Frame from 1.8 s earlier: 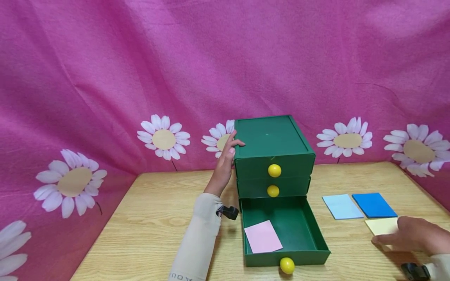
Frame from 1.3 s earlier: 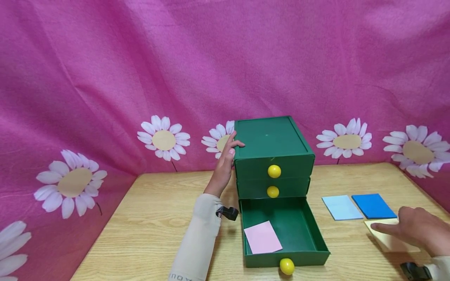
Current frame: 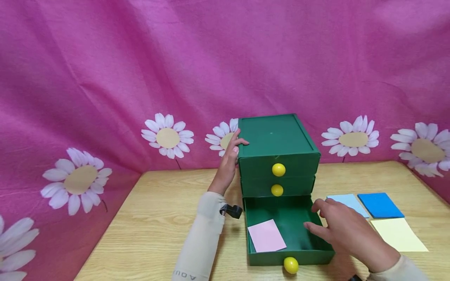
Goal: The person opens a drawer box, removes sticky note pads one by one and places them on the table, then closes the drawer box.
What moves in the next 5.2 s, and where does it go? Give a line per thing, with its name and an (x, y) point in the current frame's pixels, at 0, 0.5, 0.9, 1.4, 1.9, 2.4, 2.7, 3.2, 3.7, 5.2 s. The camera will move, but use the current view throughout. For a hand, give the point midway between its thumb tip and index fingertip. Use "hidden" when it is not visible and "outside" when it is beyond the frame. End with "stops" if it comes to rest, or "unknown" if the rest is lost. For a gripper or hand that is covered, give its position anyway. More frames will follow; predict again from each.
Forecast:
right hand: (309, 218) (288, 221) (277, 227) (266, 229) (261, 230) (260, 229) (260, 229) (263, 226) (262, 231) (265, 227)

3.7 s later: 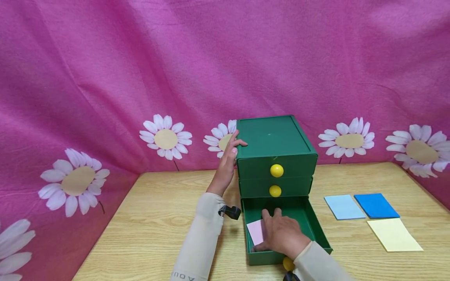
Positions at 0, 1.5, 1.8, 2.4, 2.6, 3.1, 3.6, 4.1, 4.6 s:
pink sticky note pad: (261, 233) (263, 228) (263, 223) (266, 220) (265, 219) (274, 218) (294, 216) (315, 217) (328, 212)
right hand: (260, 231) (263, 228) (263, 225) (267, 220) (267, 219) (276, 217) (295, 216) (315, 219) (327, 215)

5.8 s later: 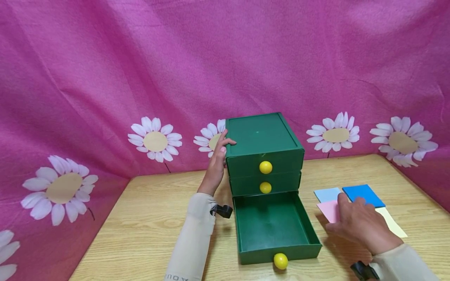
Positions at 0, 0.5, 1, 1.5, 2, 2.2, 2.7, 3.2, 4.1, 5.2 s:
pink sticky note pad: (334, 213) (336, 217) (338, 221) (340, 223) stops
right hand: (330, 212) (334, 217) (336, 221) (335, 223) (335, 226) (334, 226) (336, 223) (337, 224) (334, 220) (317, 213)

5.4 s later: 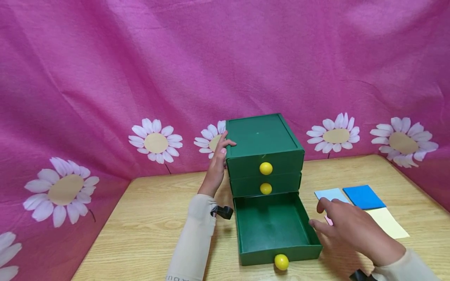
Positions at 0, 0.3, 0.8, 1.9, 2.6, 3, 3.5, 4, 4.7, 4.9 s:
green drawer with yellow knob: (276, 231) (276, 231) (276, 231) (277, 230) (274, 224) (274, 221) (272, 219) (270, 213) (268, 208) (268, 207)
right hand: (313, 215) (305, 221) (288, 243) (278, 271) (276, 253) (273, 244) (272, 237) (269, 226) (266, 216) (266, 214)

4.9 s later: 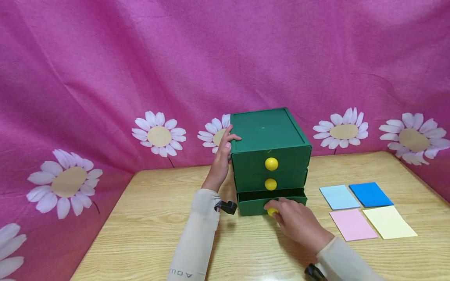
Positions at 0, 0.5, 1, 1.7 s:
right hand: (270, 211) (269, 205) (268, 202) (268, 200)

